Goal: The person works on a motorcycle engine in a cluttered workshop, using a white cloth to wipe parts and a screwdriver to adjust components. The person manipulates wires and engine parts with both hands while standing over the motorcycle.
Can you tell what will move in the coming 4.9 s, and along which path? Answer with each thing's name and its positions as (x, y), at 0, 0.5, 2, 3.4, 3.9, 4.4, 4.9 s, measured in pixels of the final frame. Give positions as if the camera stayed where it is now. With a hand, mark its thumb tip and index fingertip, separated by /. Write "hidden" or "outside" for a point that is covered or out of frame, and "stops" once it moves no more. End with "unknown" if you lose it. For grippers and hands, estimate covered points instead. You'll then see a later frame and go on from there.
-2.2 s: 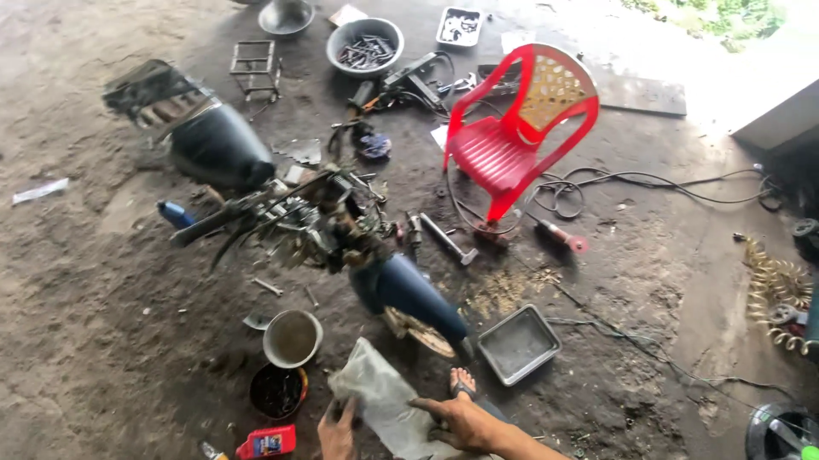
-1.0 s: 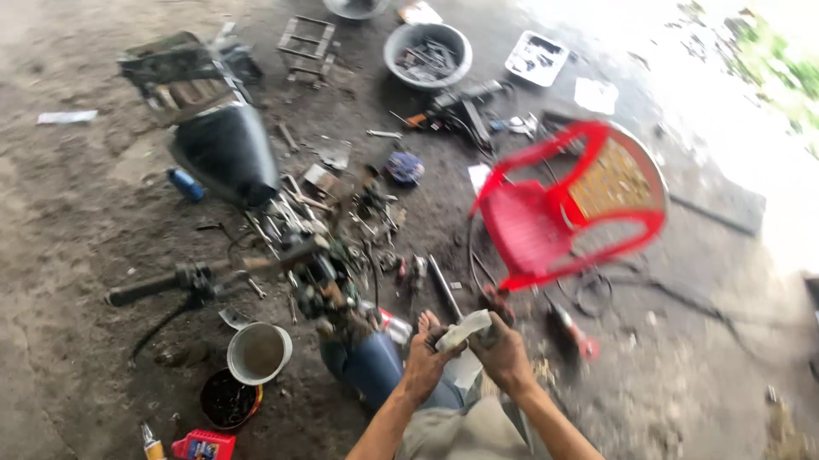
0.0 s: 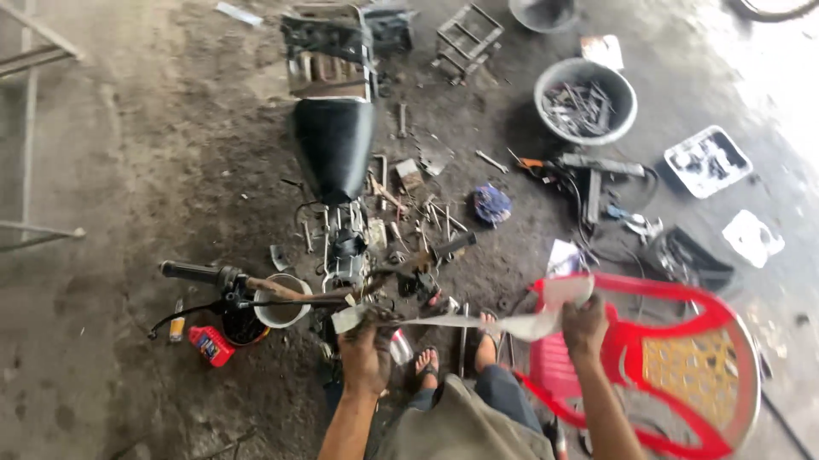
whitish plastic bag: (548, 307) (566, 259) (320, 268) (254, 298) (272, 300) stops
torn whitish plastic strip: (384, 321) (402, 308) (350, 388) (310, 355) (298, 363) (369, 400) (386, 396)
left hand: (380, 323)/(385, 312) (388, 298)/(374, 295) (301, 351)/(306, 357) (276, 315)/(275, 305) (267, 333)/(266, 335) (349, 393)/(358, 391) (389, 395)/(392, 389)
right hand: (569, 304)/(582, 294) (579, 250)/(577, 253) (367, 295)/(359, 266) (268, 307)/(261, 283) (260, 323)/(258, 277) (369, 414)/(365, 388) (406, 410)/(416, 399)

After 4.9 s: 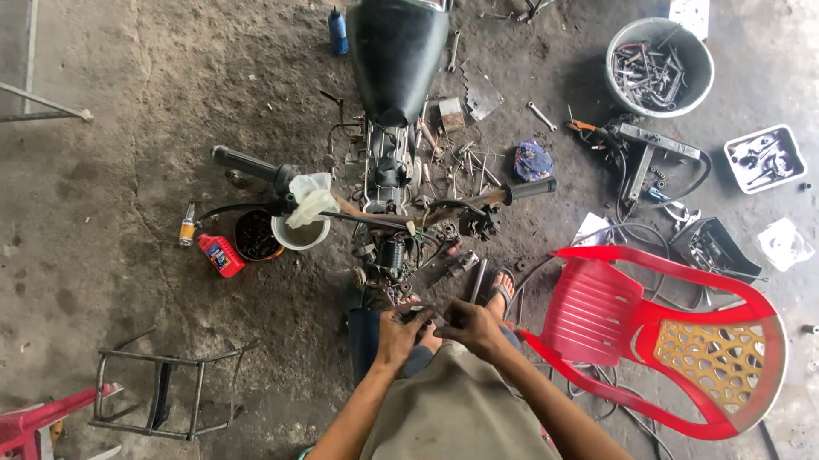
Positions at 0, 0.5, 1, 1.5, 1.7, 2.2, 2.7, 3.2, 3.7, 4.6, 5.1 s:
torn whitish plastic strip: (425, 314) (455, 310) (475, 313) (507, 267) (515, 261) (537, 252) (517, 233) (487, 234) stops
motorcycle wire bundle: (422, 243) (422, 243) (422, 243) (444, 236) (442, 237) (443, 247) (459, 240) (467, 245) (477, 252) (483, 245) (485, 244)
left hand: (432, 313)/(434, 309) (424, 302)/(424, 303) (472, 299)/(472, 293) (468, 240)/(461, 228) (462, 234)/(459, 232) (471, 234)/(466, 237) (478, 232)/(472, 226) (466, 236)/(471, 233) (470, 248)/(473, 242) (480, 248)/(474, 241) (480, 241)/(478, 239)
right hand: (440, 331)/(450, 323) (470, 325)/(475, 320) (485, 315)/(482, 306) (519, 283)/(517, 281) (536, 277)/(535, 275) (568, 260)/(564, 256) (535, 233)/(534, 232) (499, 224)/(502, 219) (494, 224)/(497, 218) stops

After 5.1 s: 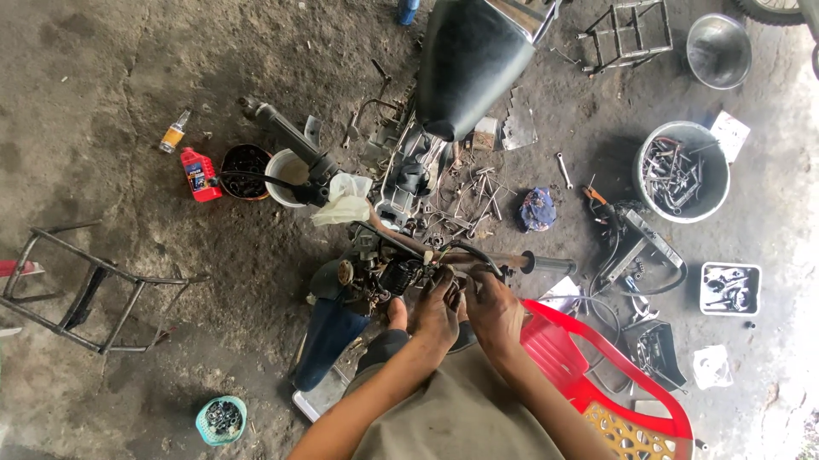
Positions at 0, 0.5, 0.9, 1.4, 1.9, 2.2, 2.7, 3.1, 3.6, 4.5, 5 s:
torn whitish plastic strip: (459, 279) (460, 280) (464, 282) (455, 280) (453, 276) (452, 275) (451, 276) (452, 275) (452, 276) (446, 285) (437, 290)
left hand: (448, 276)/(446, 271) (438, 270)/(444, 270) (438, 270)/(448, 269) (440, 271)/(440, 269) (442, 273)/(434, 265) (444, 273)/(433, 265) (448, 273)/(438, 266) (446, 276)/(434, 267) (447, 273)/(431, 259) (449, 278)/(433, 266) (401, 299)/(422, 295)
right hand: (468, 281)/(475, 274) (475, 287)/(482, 278) (479, 293)/(486, 286) (468, 274)/(472, 269) (462, 272)/(467, 271) (460, 272)/(464, 269) (457, 272)/(459, 265) (457, 266)/(455, 259) (458, 265)/(457, 261) (451, 285)/(454, 280) (435, 295)/(435, 283)

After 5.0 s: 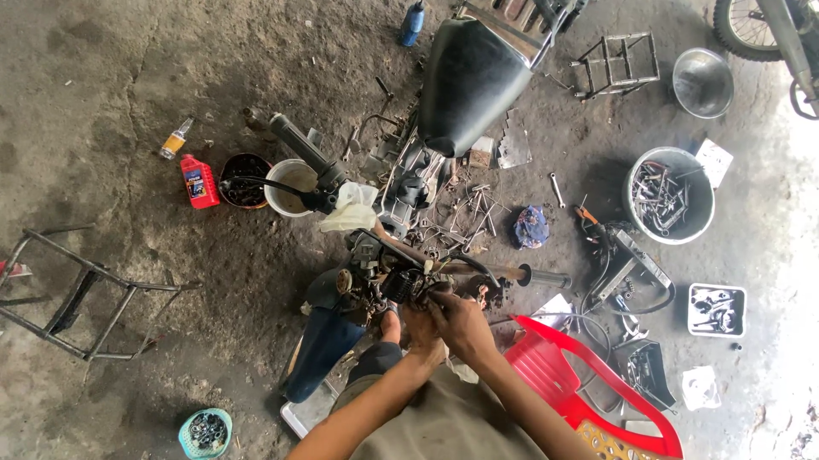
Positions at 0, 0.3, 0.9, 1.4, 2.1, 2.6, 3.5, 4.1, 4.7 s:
torn whitish plastic strip: (433, 304) (445, 319) (438, 316) (427, 331) (420, 309) (447, 286) (453, 285) (401, 286) (404, 213)
motorcycle wire bundle: (434, 286) (438, 288) (437, 287) (435, 286) (424, 271) stops
left hand: (396, 313)/(417, 311) (396, 304)/(413, 299) (433, 288)/(432, 279) (420, 310)/(420, 305) (418, 297)/(420, 286) (452, 303)/(454, 268) (452, 276)/(452, 269) (391, 272)/(392, 268) (366, 231)/(367, 225)
right hand: (433, 306)/(433, 295) (461, 290)/(463, 291) (450, 282)/(448, 272) (450, 279)/(457, 278) (447, 299)/(448, 290) (456, 289)/(458, 281) (459, 278)/(464, 271) (489, 272)/(485, 254) (439, 214)/(438, 209)

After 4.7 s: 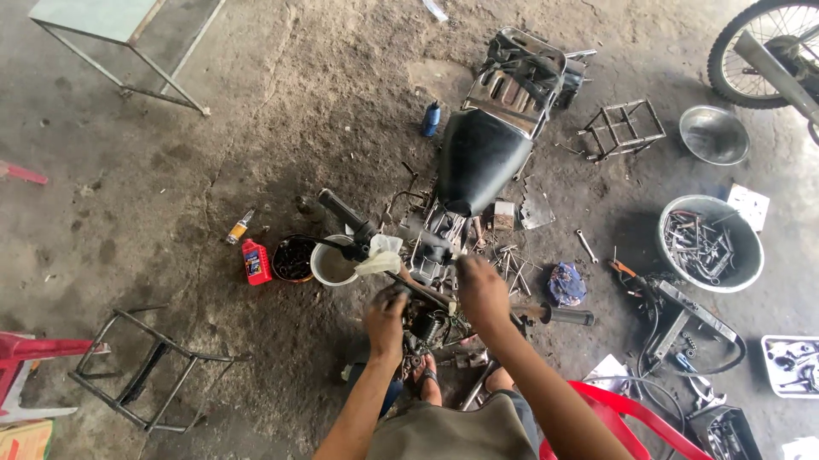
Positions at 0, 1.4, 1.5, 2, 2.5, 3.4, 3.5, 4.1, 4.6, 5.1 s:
torn whitish plastic strip: (429, 272) (426, 278) (426, 279) (429, 277) (437, 281) (477, 337) (478, 336) (473, 322) hidden hidden
motorcycle wire bundle: (448, 326) (448, 326) (448, 326) (448, 326) (448, 326) (465, 339) (466, 338) (468, 329) stops
left hand: (398, 292)/(398, 288) (407, 304)/(405, 301) (406, 305)/(404, 300) (424, 308)/(423, 303) (428, 327)/(425, 320) (469, 346)/(466, 338) (471, 343)/(468, 333) stops
right hand: (458, 268)/(457, 265) (473, 283)/(472, 283) (477, 288)/(476, 288) (492, 304)/(491, 306) (504, 332)/(498, 325) (494, 342)/(498, 340) (490, 336)/(497, 334) (476, 319)/(478, 312) (475, 323)/(479, 320) (472, 322)/(470, 313)

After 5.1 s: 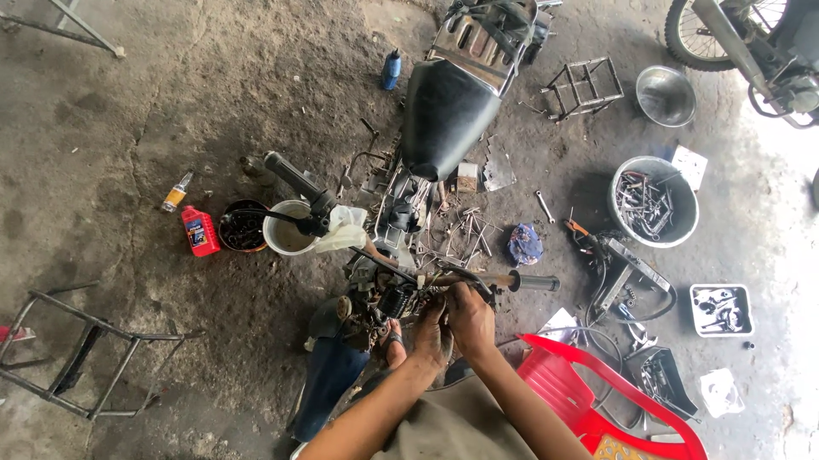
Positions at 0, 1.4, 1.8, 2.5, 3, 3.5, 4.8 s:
left hand: (439, 303)/(440, 295) (431, 305)/(433, 300) (436, 303)/(437, 298) (434, 305)/(432, 303) (437, 317)/(436, 313) (437, 311)/(444, 305) (440, 308)/(441, 302)
right hand: (446, 292)/(443, 282) (446, 311)/(447, 302) (445, 328)/(445, 313) (444, 303)/(449, 298) stops

